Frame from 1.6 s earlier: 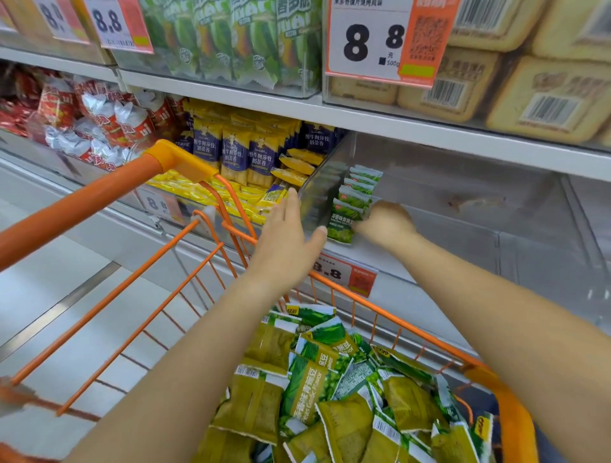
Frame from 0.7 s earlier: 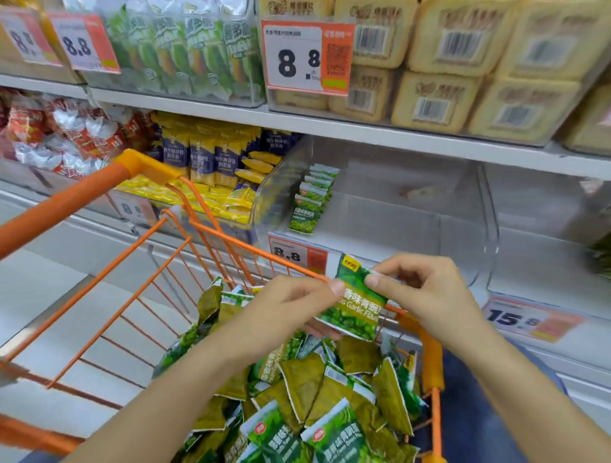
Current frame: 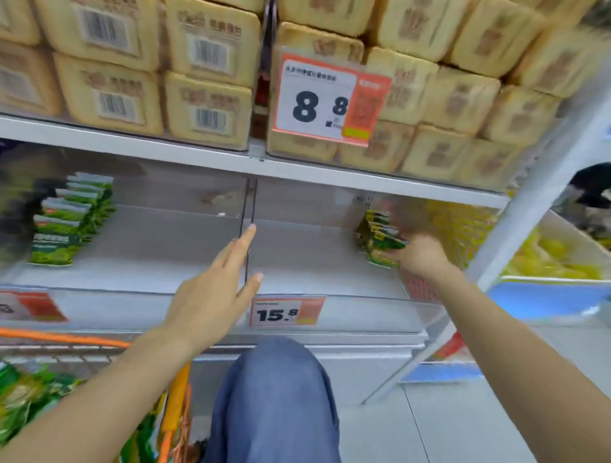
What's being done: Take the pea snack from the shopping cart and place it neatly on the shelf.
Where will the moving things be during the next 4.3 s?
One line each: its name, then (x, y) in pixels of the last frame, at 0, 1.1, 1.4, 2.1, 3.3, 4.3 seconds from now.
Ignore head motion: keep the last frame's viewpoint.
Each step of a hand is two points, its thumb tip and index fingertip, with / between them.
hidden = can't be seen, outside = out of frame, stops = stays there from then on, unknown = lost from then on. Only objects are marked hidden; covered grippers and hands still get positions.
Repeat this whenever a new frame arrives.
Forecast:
garlic pea packet with yellow logo: (386, 248) (358, 260) (358, 260) (358, 260) hidden hidden
garlic pea packet with yellow logo: hidden outside (17, 402) (295, 292) (381, 265) hidden
left hand: (262, 271)/(252, 220) (107, 431)/(139, 398) (95, 345)/(70, 352) (235, 257)/(230, 232) (259, 272)/(246, 219) (197, 287)/(206, 250)
right hand: (379, 249)/(399, 247) (121, 378)/(133, 377) (121, 327)/(123, 348) (296, 253)/(285, 277) (372, 264)/(375, 240) (300, 247)/(302, 239)

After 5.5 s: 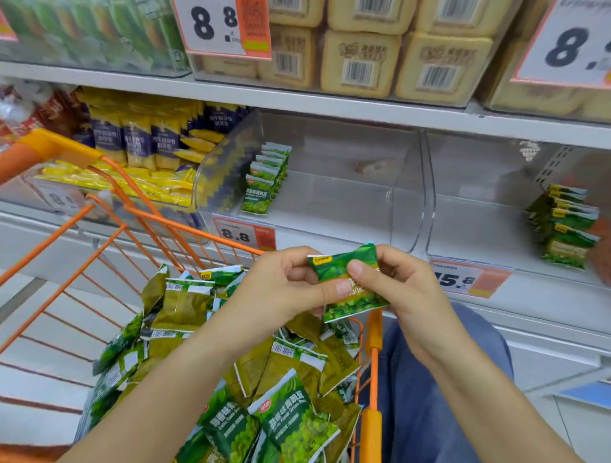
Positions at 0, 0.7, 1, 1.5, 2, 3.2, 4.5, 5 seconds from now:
garlic pea packet with yellow logo: (348, 284) (592, 239) (571, 257) (570, 246) (586, 259) stops
green pea packet with red logo: hidden hidden hidden hidden hidden (283, 215) (253, 195) (253, 196)
left hand: (350, 293)/(345, 275) (462, 249)/(438, 221) (456, 251)/(434, 237) (457, 249)/(432, 240) (378, 261)/(381, 247) (249, 220)/(245, 193) (228, 225)/(218, 201) (228, 353)/(271, 342)
right hand: (344, 271)/(342, 267) (599, 237)/(609, 230) (591, 253)/(579, 235) (588, 246)/(588, 213) (473, 224)/(472, 212) (268, 229)/(271, 218) (246, 204)/(264, 199) (267, 269)/(261, 262)

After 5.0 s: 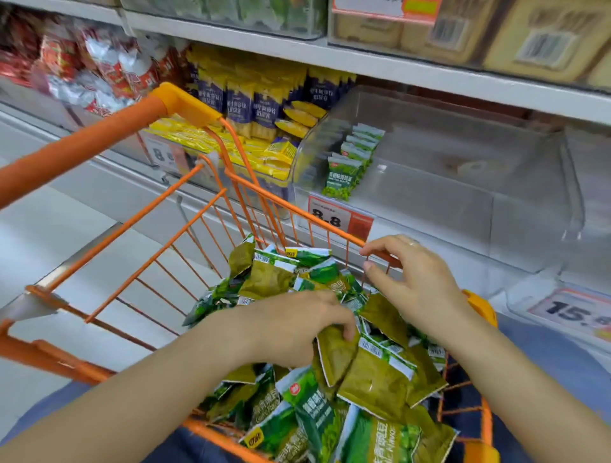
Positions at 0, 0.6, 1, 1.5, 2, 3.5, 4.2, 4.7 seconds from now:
garlic pea packet with yellow logo: (336, 351) (346, 272) (513, 267) outside outside hidden outside outside
garlic pea packet with yellow logo: (378, 378) (378, 378) (378, 378) hidden hidden (374, 375) outside outside
left hand: (312, 338)/(355, 337) (335, 242)/(329, 254) (495, 227)/(472, 245) (578, 261)/(577, 231) (562, 260)/(587, 234) (362, 335)/(380, 319) outside/(575, 323) outside
right hand: (364, 261)/(358, 252) (358, 268)/(354, 271) (478, 272)/(475, 254) outside outside (398, 397)/(357, 352) outside outside

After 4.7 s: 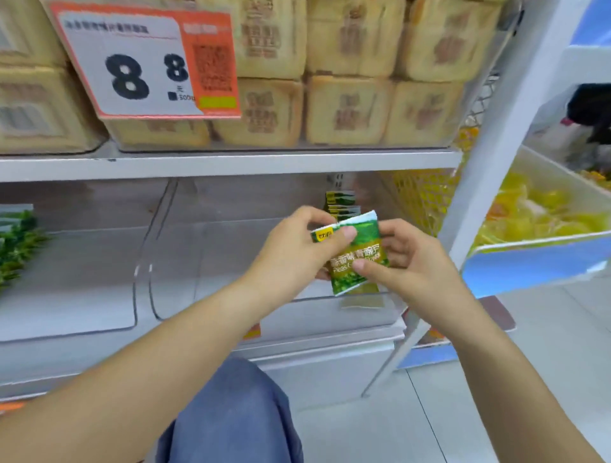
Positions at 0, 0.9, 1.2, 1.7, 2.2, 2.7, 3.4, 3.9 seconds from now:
garlic pea packet with yellow logo: (364, 299) (353, 264) (349, 250) (351, 240) (357, 243) (357, 243) (357, 243) hidden
garlic pea packet with yellow logo: (351, 253) (369, 240) (355, 271) (349, 259) (364, 266) (363, 269) (358, 273) (277, 328)
left hand: (350, 226)/(342, 225) (354, 271)/(348, 266) (341, 266)/(326, 267) (357, 271)/(346, 262) (360, 269)/(345, 251) (364, 273)/(347, 258) (349, 277)/(336, 269) outside/(24, 421)
right hand: (347, 263)/(357, 234) (373, 244)/(380, 231) (368, 260)/(367, 259) (362, 247)/(361, 245) (396, 257)/(386, 236) (404, 270)/(381, 250) (404, 273)/(379, 256) (98, 364)/(87, 354)

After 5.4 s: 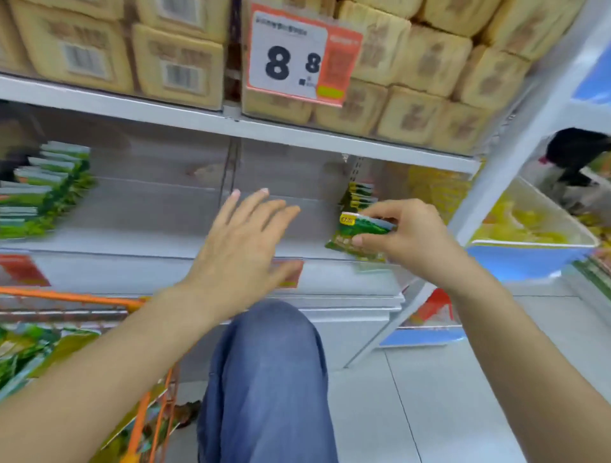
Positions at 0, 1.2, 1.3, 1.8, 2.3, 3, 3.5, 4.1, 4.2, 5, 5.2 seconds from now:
garlic pea packet with yellow logo: (361, 236) (381, 246) (378, 246) (378, 259) stops
green pea packet with red logo: hidden hidden hidden outside outside outside (35, 215) (19, 220) (9, 219) (21, 222) (21, 222)
left hand: (300, 259)/(293, 215) (281, 239)/(255, 254) (278, 247)/(259, 245) (55, 359)/(82, 339) outside outside outside outside outside outside outside
right hand: (351, 240)/(353, 229) (374, 254)/(372, 222) (364, 248)/(361, 216) (122, 348)/(129, 344) outside outside (14, 213)/(40, 211) outside/(39, 219) outside/(28, 207) outside outside

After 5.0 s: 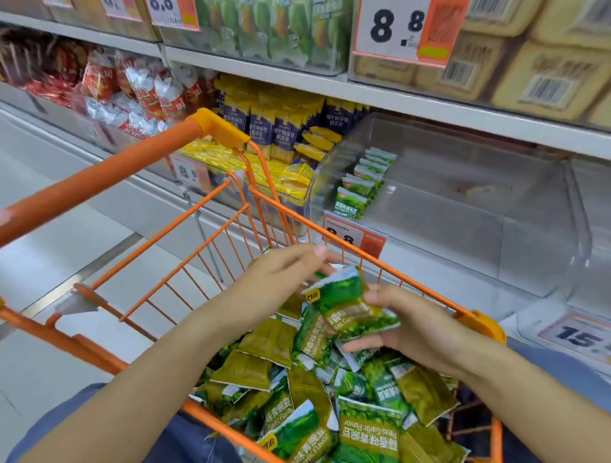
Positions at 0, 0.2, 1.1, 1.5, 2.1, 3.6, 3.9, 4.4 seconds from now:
garlic pea packet with yellow logo: (349, 305) (371, 286) outside outside outside hidden hidden hidden
garlic pea packet with yellow logo: (368, 432) (368, 432) hidden hidden hidden (426, 353) (508, 339) outside
left hand: (330, 253)/(343, 264) (385, 280)/(373, 274) outside (610, 297)/(558, 297) outside/(563, 290) (414, 342)/(415, 332) (492, 346)/(461, 311) outside
right hand: (357, 306)/(321, 294) (388, 269)/(343, 270) outside outside outside (474, 317)/(439, 328) (524, 320)/(485, 324) outside

